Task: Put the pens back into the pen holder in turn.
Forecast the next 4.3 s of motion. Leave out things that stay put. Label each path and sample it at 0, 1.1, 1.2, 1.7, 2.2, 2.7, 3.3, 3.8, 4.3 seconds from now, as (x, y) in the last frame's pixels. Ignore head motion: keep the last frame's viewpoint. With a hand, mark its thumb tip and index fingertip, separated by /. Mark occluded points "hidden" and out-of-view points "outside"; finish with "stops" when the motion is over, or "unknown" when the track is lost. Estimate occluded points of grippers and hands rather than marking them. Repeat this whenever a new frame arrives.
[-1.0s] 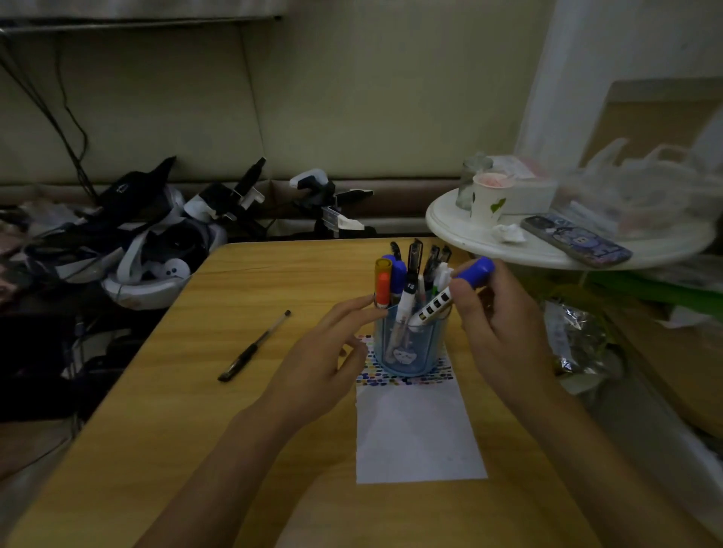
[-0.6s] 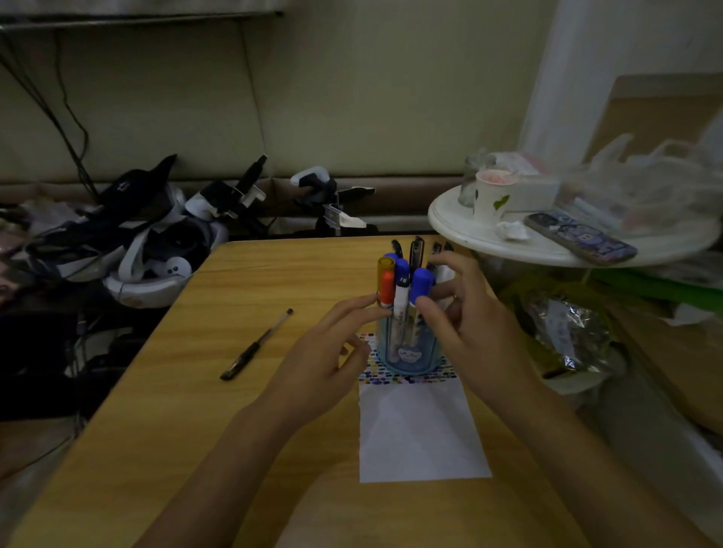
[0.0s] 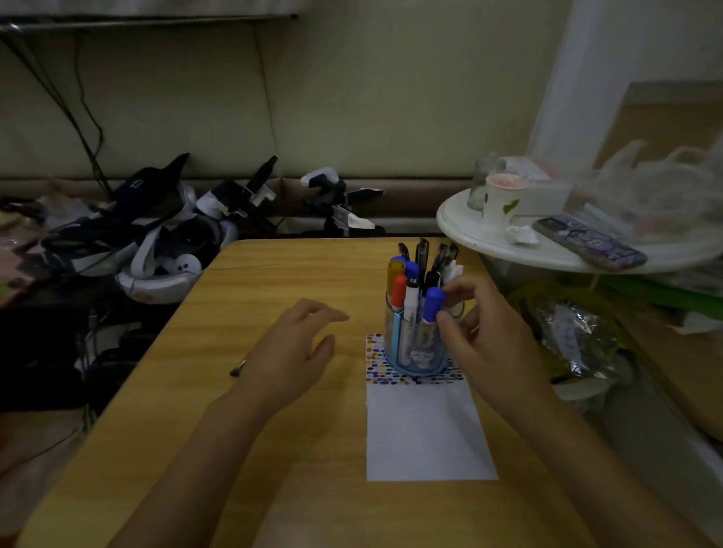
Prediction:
black gel pen with clear barrel: (242, 365) (293, 374) (295, 377) (351, 354) (432, 323) (502, 290) (514, 277) (449, 295) (437, 300)
left hand: (333, 334)/(347, 313) (278, 355)/(307, 361) (282, 360)/(309, 365) (332, 346)/(340, 342) (380, 333)/(397, 306) (379, 335)/(393, 303) (382, 341)/(395, 303) (380, 343)/(394, 296) (378, 340)/(389, 289)
right hand: (440, 314)/(443, 293) (437, 321)/(429, 314) (436, 323)/(427, 315) (422, 327)/(409, 320) (445, 306)/(439, 309) (519, 264)/(506, 277) (532, 257)/(516, 263) (451, 284)/(457, 264) (462, 291)/(454, 259)

